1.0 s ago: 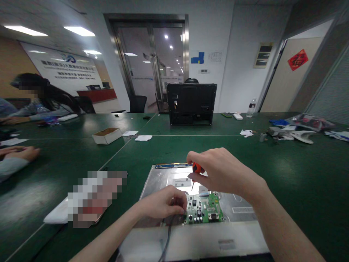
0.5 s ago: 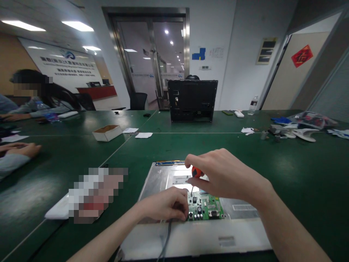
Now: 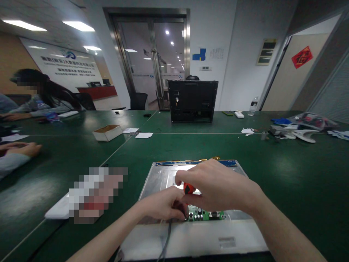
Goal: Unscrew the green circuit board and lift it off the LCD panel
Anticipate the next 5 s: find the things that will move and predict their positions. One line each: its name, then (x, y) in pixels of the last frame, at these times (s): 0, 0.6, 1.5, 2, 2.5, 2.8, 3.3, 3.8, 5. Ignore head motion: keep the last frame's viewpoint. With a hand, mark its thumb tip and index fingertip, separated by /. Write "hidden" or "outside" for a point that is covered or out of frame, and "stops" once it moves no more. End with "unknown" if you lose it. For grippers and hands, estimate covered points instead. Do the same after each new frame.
orange and black screwdriver: (189, 190) (184, 195) (184, 197) (184, 195) (184, 196) (183, 199) (185, 200) (184, 199) (184, 197)
left hand: (183, 221)/(186, 221) (181, 222)/(184, 217) (181, 222)/(183, 219) (181, 221)/(180, 219) (181, 221)/(180, 217) stops
right hand: (185, 199)/(183, 192) (184, 202)/(184, 197) (183, 204)/(183, 198) (183, 202)/(186, 197) (182, 201)/(183, 197) (187, 207)/(185, 200) (185, 207)/(185, 201) (180, 205)/(185, 201) (181, 201)/(182, 197)

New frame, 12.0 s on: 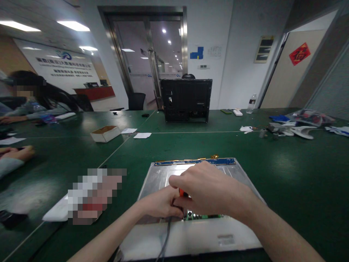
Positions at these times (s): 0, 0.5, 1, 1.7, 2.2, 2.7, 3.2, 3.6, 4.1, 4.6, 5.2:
orange and black screwdriver: (183, 194) (183, 198) (185, 197) (183, 197) (182, 194) (182, 194) (180, 195) (180, 199) (180, 200) (180, 195) (180, 194)
right hand: (179, 198)/(180, 193) (185, 208)/(184, 199) (183, 204)/(185, 197) (184, 207)/(183, 198) (180, 200)/(183, 195) (178, 198)/(181, 195) (179, 199)/(178, 195) (181, 212)/(178, 201) (181, 213)/(176, 201) (176, 200)/(178, 194) (176, 201)/(178, 195)

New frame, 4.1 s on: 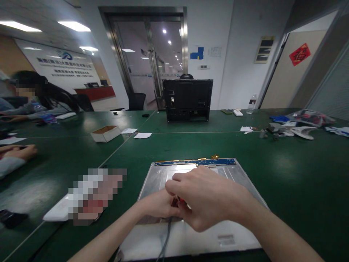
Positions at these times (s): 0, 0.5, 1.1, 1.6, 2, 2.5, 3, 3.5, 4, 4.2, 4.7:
orange and black screwdriver: (180, 200) (180, 195) (180, 195) (180, 194) (180, 196) (183, 194) (180, 197) (182, 193) (183, 197) (180, 193) (182, 194)
right hand: (181, 214)/(177, 201) (176, 200)/(179, 194) (177, 201)/(179, 195) (176, 199)/(179, 193) (182, 204)/(179, 196) (174, 204)/(182, 193) (178, 201)/(181, 198) (172, 200)/(182, 195) (175, 207)/(178, 195) (176, 196)/(181, 195) (176, 203)/(183, 198)

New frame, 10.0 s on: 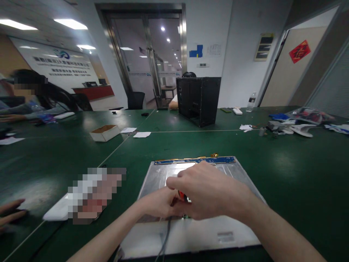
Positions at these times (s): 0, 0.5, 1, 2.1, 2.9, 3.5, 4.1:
right hand: (178, 208)/(178, 196) (180, 207)/(176, 191) (180, 197)/(175, 188) (178, 192)/(178, 187) (180, 201)/(174, 190) (177, 205)/(175, 191) (177, 199)/(178, 190)

